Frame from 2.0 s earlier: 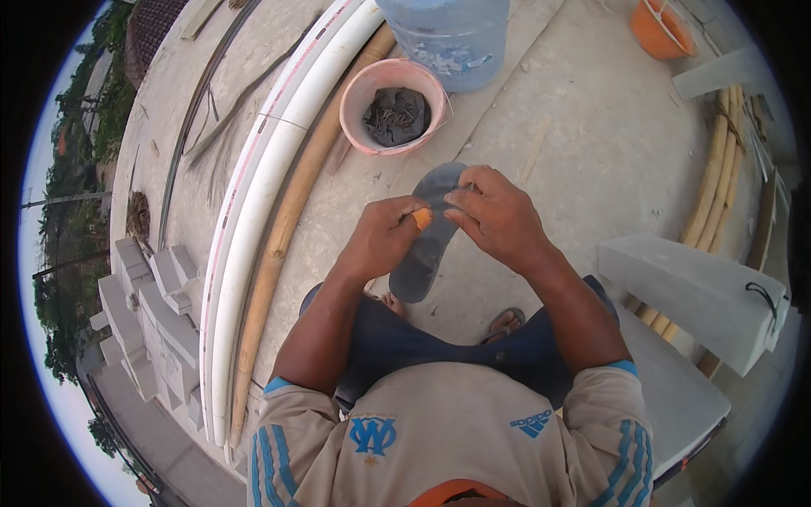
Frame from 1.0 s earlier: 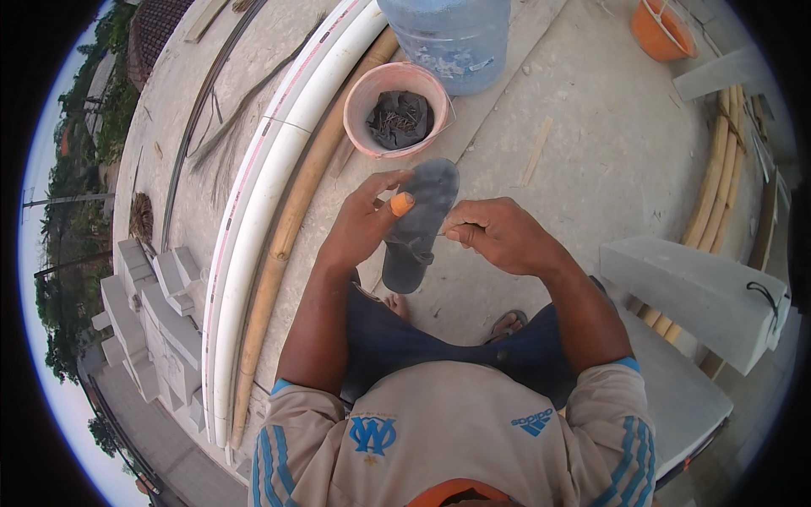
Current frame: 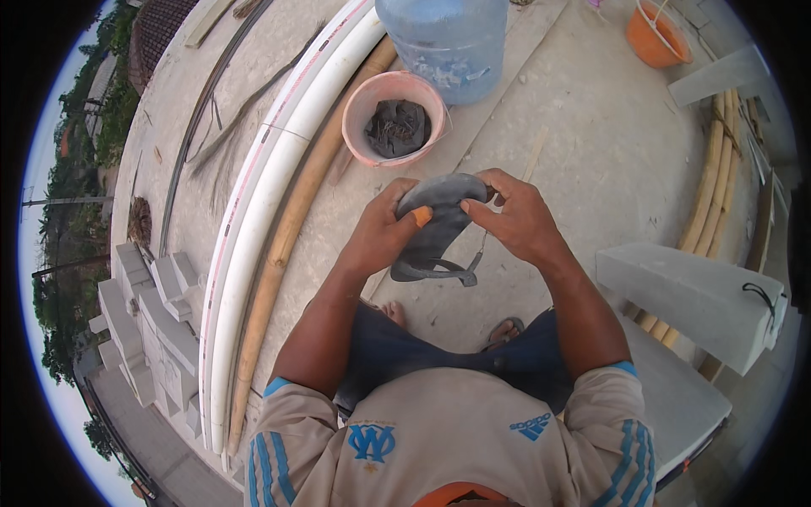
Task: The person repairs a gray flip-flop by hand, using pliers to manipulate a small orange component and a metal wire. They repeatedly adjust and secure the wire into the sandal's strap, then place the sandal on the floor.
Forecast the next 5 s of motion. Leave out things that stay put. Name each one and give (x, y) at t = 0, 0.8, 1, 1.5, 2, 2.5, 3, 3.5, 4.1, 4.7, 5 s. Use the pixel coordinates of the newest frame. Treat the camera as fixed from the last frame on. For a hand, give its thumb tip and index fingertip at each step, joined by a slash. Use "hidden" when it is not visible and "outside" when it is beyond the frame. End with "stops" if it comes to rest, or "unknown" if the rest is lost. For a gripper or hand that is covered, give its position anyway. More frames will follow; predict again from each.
gray flip-flop: (435, 226) (425, 227) (432, 224) (438, 240) (419, 209) (426, 224) (408, 212) (409, 213) (411, 215) (424, 203) (424, 202)
thin metal wire: (484, 237) (466, 255) (459, 261) (478, 266) (469, 246) (461, 229) (445, 189) (447, 195) (444, 201) stops
left hand: (433, 211)/(429, 193) (413, 232)/(414, 206) (411, 236)/(423, 216) (421, 242)/(431, 217) (400, 199)/(391, 183) (411, 204)/(404, 190) (381, 175)/(386, 172) (382, 178)/(387, 171) (388, 176)/(394, 171) (416, 183)/(417, 172) (415, 184)/(416, 169)
right hand: (468, 208)/(472, 187) (456, 229)/(455, 212) (453, 232)/(439, 212) (466, 227)/(464, 228) (514, 173)/(500, 165) (443, 195)/(452, 195) (455, 196)/(448, 192) (455, 200)/(448, 196) (451, 206)/(447, 203) (451, 206)/(461, 211) (449, 209)/(460, 215)

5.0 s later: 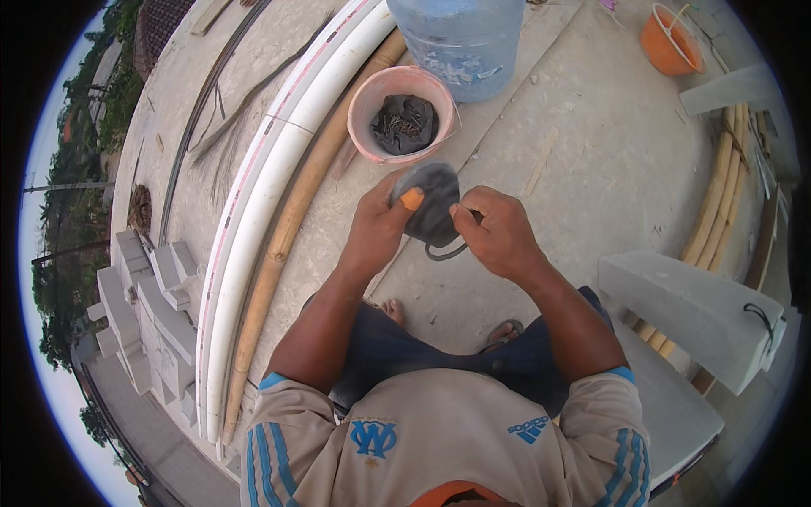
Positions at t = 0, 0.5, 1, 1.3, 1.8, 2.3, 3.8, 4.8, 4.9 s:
gray flip-flop: (432, 205) (434, 207) (437, 208) (441, 213) (437, 208) (434, 216) (454, 247) (471, 200) (461, 215)
thin metal wire: (451, 208) hidden hidden hidden (430, 172) hidden (480, 183) hidden hidden
left hand: (424, 188)/(425, 170) (428, 197)/(431, 179) (431, 203)/(432, 186) (433, 204)/(433, 183) (436, 213)/(432, 186) (443, 228)/(434, 192) (449, 259)/(448, 233) (421, 213)/(424, 205) (402, 219)/(399, 206)
right hand: (457, 214)/(468, 220) (449, 223)/(458, 217) (450, 226)/(458, 221) (456, 223)/(460, 224) (455, 218)/(456, 219) (448, 222)/(450, 216) (469, 223)/(469, 228) (515, 232)/(512, 235) (526, 241)/(519, 246)

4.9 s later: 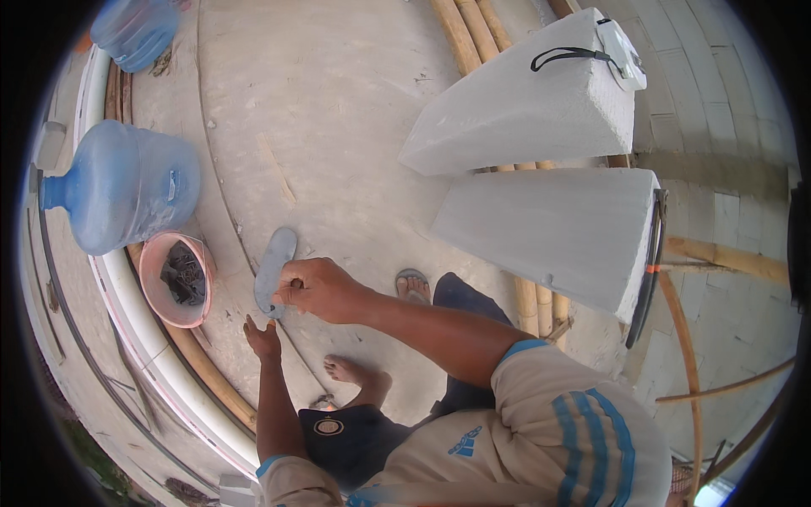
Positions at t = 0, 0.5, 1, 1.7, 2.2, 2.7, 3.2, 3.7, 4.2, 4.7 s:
pliers with orange and black handles: (650, 264) (650, 264) (650, 264) (650, 264) (650, 264) (650, 264) (650, 264) (650, 264) (677, 299) (659, 296)
small gray rubber piece: hidden hidden hidden (400, 450) (362, 398) (329, 381) (538, 459) (619, 411) (647, 342) (654, 322)
small metal nail: hidden hidden hidden hidden (316, 248) (369, 302) (552, 449) (628, 397) (653, 326) (653, 303)
left hand: (260, 318)/(250, 312) (400, 384)/(392, 375) (439, 453)/(433, 440) (411, 452)/(412, 445) (361, 403)/(360, 393) (333, 390)/(319, 374) (521, 472)/(553, 450) (608, 429)/(622, 407) (644, 357)/(647, 334) (655, 335)/(650, 316)
right hand: (278, 296)/(286, 294) (392, 374)/(406, 383) (475, 395)/(474, 391) (393, 340)/(396, 333) (320, 249)/(320, 243) (358, 320)/(354, 316) (570, 444)/(559, 442) (644, 289)/(661, 260) (674, 318)/(657, 306) (659, 319)/(647, 312)

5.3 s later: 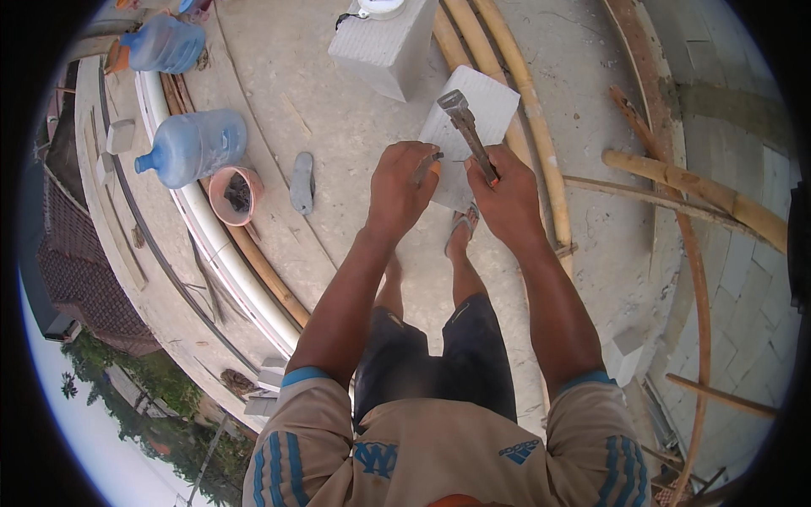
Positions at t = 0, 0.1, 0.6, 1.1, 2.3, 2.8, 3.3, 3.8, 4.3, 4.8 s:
pliers with orange and black handles: (474, 143) (467, 134) (446, 120) (436, 124) (429, 132) (417, 130) (411, 132) (461, 128) (472, 154) (463, 156)
small gray rubber piece: (430, 161) (425, 153) (425, 141) stops
small metal nail: (459, 161) (456, 153) (441, 138) hidden hidden hidden hidden hidden hidden hidden
left hand: (432, 166)/(430, 147) (428, 159)/(428, 142) (429, 148)/(428, 132) (433, 147)/(431, 132) (437, 154)/(429, 141) (432, 151)/(440, 138) stops
right hand: (471, 167)/(479, 167) (469, 160)/(477, 160) (452, 145)/(462, 143) (444, 146)/(459, 143) (447, 154)/(456, 146) (444, 146)/(453, 144) (442, 145)/(450, 142) (455, 165)/(477, 140) (462, 190)/(489, 165) (460, 187)/(484, 166)

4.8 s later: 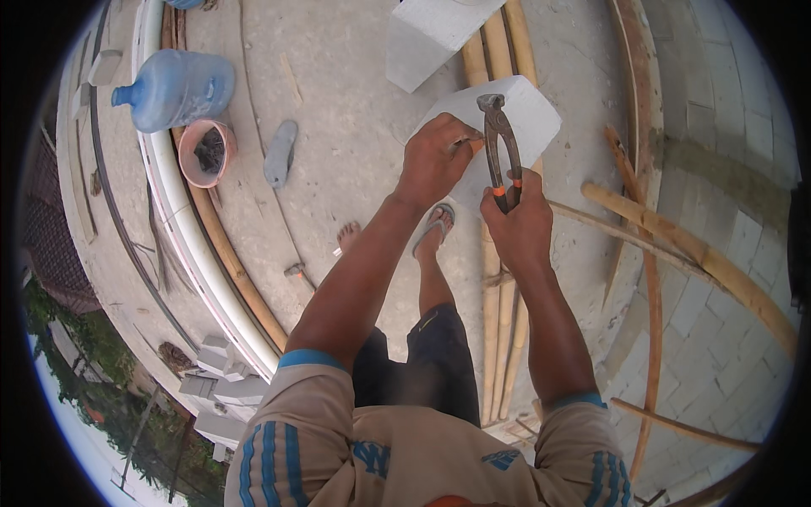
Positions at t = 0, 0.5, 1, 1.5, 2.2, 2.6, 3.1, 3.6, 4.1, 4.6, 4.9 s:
pliers with orange and black handles: (502, 162) (492, 164) (492, 165) (488, 164) (519, 166) (525, 162) (524, 144) (510, 145) stops
small gray rubber piece: (464, 139) (460, 140) (460, 139) (455, 142) (462, 137) (462, 143) (431, 153) (368, 258) (168, 376) (155, 418) (185, 434)
left hand: (468, 142)/(475, 137) (467, 144)/(473, 137) (468, 143)/(473, 137) (466, 144)/(471, 135) (463, 148)/(464, 127) (460, 155)/(460, 132) (420, 159)/(429, 144) (383, 268)/(374, 244) (188, 393)/(169, 356) (166, 431)/(150, 417) (192, 443)/(181, 431)
right hand: (486, 192)/(512, 177) (478, 195)/(506, 179) (481, 194)/(506, 181) (478, 196)/(502, 184) (498, 194)/(520, 182) (502, 188)/(527, 177) (503, 173)/(534, 157) (387, 268)/(391, 248) (176, 394)/(177, 383) (158, 430)/(170, 424) (185, 441)/(202, 448)

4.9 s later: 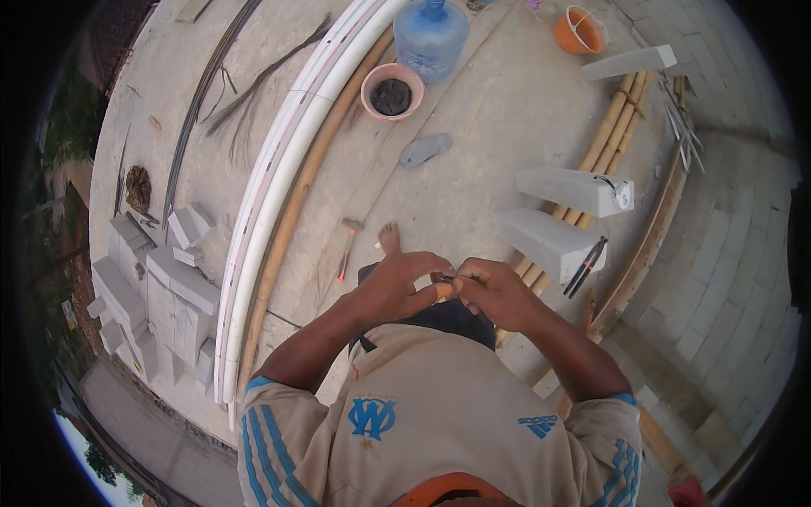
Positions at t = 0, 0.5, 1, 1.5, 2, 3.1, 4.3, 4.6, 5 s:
small gray rubber piece: (442, 278) (488, 267) (536, 256) (524, 248) (428, 217) (412, 181) (377, 175) (374, 179) (383, 167)
left hand: (441, 289)/(449, 273) (463, 258)/(463, 272) (530, 261)/(533, 249) (520, 251)/(521, 234) (423, 221)/(426, 213) (409, 185)/(410, 178) (374, 174)/(376, 171) (373, 178)/(374, 176) (384, 165)/(384, 166)
right hand: (456, 283)/(464, 296) (476, 279)/(482, 276) (551, 260)/(553, 268) (537, 253)/(544, 257) (438, 225)/(445, 219) (419, 184)/(423, 185) (435, 183)/(436, 177) (415, 154)/(416, 151) (417, 136)/(414, 142)

